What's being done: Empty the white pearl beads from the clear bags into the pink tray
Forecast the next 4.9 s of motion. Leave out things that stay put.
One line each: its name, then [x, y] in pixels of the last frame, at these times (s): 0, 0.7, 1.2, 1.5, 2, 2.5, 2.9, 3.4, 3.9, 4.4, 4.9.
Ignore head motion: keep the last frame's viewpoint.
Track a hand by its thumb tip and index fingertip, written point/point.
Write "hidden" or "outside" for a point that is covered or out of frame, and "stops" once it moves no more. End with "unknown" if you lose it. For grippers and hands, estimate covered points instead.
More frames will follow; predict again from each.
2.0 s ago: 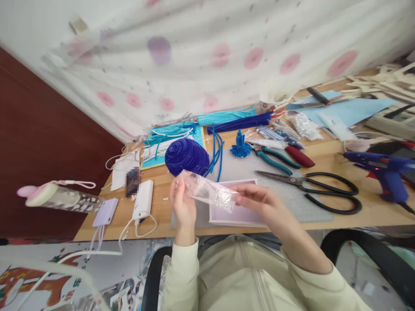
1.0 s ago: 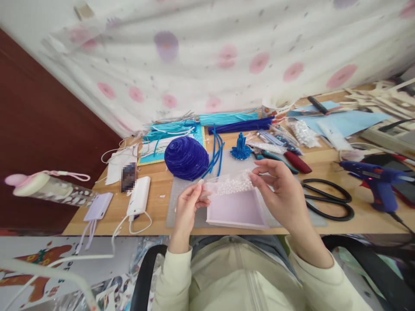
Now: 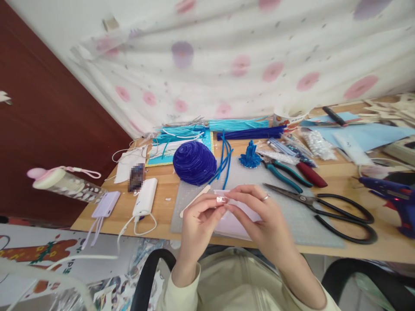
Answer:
clear plastic bag: [222, 200] [238, 214] [241, 210] [235, 213] [231, 210] [231, 203] [226, 202] [231, 207] [235, 209] [243, 216] [242, 216]
left hand: [226, 206]/[229, 202] [241, 226]/[242, 217] [239, 211]/[239, 213] [240, 215]/[234, 220] [226, 209]/[229, 219] [215, 193]/[222, 210] [215, 199]/[226, 199] [220, 202]/[215, 206] [231, 206]/[235, 209] [238, 212]/[243, 219] [237, 212]/[241, 219]
right hand: [230, 204]/[223, 198] [244, 202]/[239, 202] [243, 206]/[237, 191] [232, 223]/[228, 210] [235, 210]/[235, 216] [249, 195]/[248, 185] [234, 204]/[230, 203] [241, 203]/[239, 205] [236, 215]/[234, 204] [247, 208]/[243, 214] [246, 204]/[243, 216]

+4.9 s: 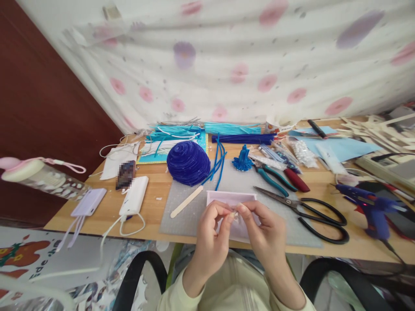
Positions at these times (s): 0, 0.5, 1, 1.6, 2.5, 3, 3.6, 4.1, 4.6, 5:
clear plastic bag: [235, 216] [231, 202] [226, 196] [229, 198] [234, 195] [233, 197] [227, 200] [220, 183] [221, 188] [224, 187]
white pearl beads: hidden hidden hidden hidden [237, 209] [235, 212] [226, 206] [223, 199] [229, 204] [230, 206]
left hand: [230, 212]/[233, 219] [218, 201]/[219, 202] [222, 187]/[230, 183] [227, 188]/[237, 185] [233, 188]/[243, 189] [233, 190]/[242, 191] [223, 185]/[233, 191] [234, 192]/[231, 187] [234, 193]/[230, 189] [233, 197]/[231, 188]
right hand: [239, 205]/[236, 216] [247, 189]/[243, 200] [246, 188]/[238, 196] [238, 190]/[239, 204] [253, 175]/[246, 195] [233, 192]/[234, 206] [237, 191]/[246, 208] [233, 198]/[235, 211] [236, 194]/[247, 212] [248, 190]/[259, 208]

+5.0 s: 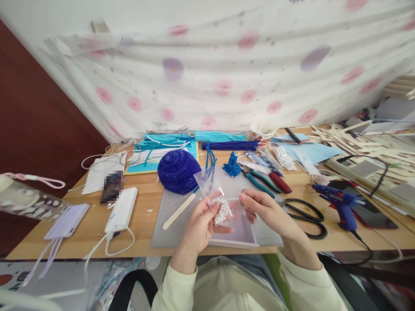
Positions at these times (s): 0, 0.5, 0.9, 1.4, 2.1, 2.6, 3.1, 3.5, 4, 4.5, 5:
clear plastic bag: [216, 194] [221, 190] [221, 190] [217, 188] [215, 190] [216, 189] [219, 193] [221, 200] [220, 203] [218, 200] [217, 192]
white pearl beads: [222, 213] [230, 214] [225, 213] [208, 205] [205, 203] [203, 203] [204, 204] [206, 205] [204, 206] [202, 205] [206, 202]
left hand: [224, 203]/[222, 194] [240, 198]/[233, 198] [224, 195]/[228, 192] [209, 190]/[211, 188] [211, 188]/[207, 186] [219, 201]/[211, 189] [221, 203]/[212, 190] [224, 204]/[214, 190] [222, 204]/[214, 191] [219, 203]/[211, 192] [207, 187]/[209, 187]
right hand: [237, 196]/[249, 212] [234, 191]/[246, 204] [248, 179]/[262, 196] [242, 191]/[242, 202] [240, 206]/[239, 203] [224, 205]/[229, 184] [231, 193]/[233, 184] [226, 186]/[229, 189] [229, 183]/[233, 190] [229, 187]/[233, 193] [232, 188]/[238, 197]

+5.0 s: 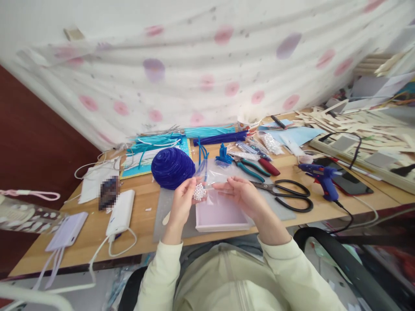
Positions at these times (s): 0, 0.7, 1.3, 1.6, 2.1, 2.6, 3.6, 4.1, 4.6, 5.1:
clear plastic bag: [209, 181] [209, 187] [211, 174] [209, 175] [202, 172] [206, 173] [194, 165] [212, 170] [223, 167] [230, 171]
white pearl beads: [199, 192] [229, 215] stops
left hand: [199, 178]/[202, 179] [201, 178]/[205, 179] [203, 166]/[202, 172] [198, 175]/[198, 175] [193, 175]/[194, 175] [193, 174]/[195, 174] [183, 170]/[185, 170] [202, 177]/[207, 179] [215, 184]/[216, 171] [222, 193]/[223, 174]
right hand: [222, 176]/[228, 183] [223, 181]/[223, 184] [225, 182]/[225, 183] [225, 178]/[225, 183] [219, 182]/[223, 178] [210, 184]/[215, 199] [218, 199]/[215, 197] [217, 175]/[219, 180] [217, 180]/[223, 188] [229, 179]/[222, 189]

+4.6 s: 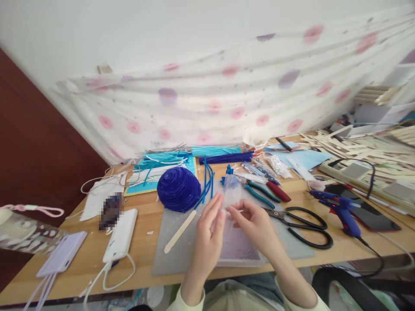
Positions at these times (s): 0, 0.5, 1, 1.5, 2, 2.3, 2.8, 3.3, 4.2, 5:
clear plastic bag: [231, 192] [239, 197] [350, 209] [313, 220] [308, 214] stops
pink square tray: [231, 240] [231, 240] [231, 240] [231, 240] [231, 240] [228, 235] [233, 232] [235, 228] [239, 231] [237, 227]
white pearl beads: [241, 249] [241, 249] [241, 249] [241, 249] [241, 249] [241, 249] [237, 236] [235, 232] [239, 237] [233, 236]
left hand: [223, 210]/[224, 195] [231, 221]/[231, 199] [202, 220]/[200, 208] [191, 226]/[192, 220] unknown
right hand: [226, 206]/[232, 214] [240, 208]/[231, 216] [355, 218]/[349, 222] [315, 209]/[329, 223] [311, 212]/[310, 214] [271, 222]/[270, 211] [254, 229]/[255, 207] [255, 228]/[256, 205] unknown

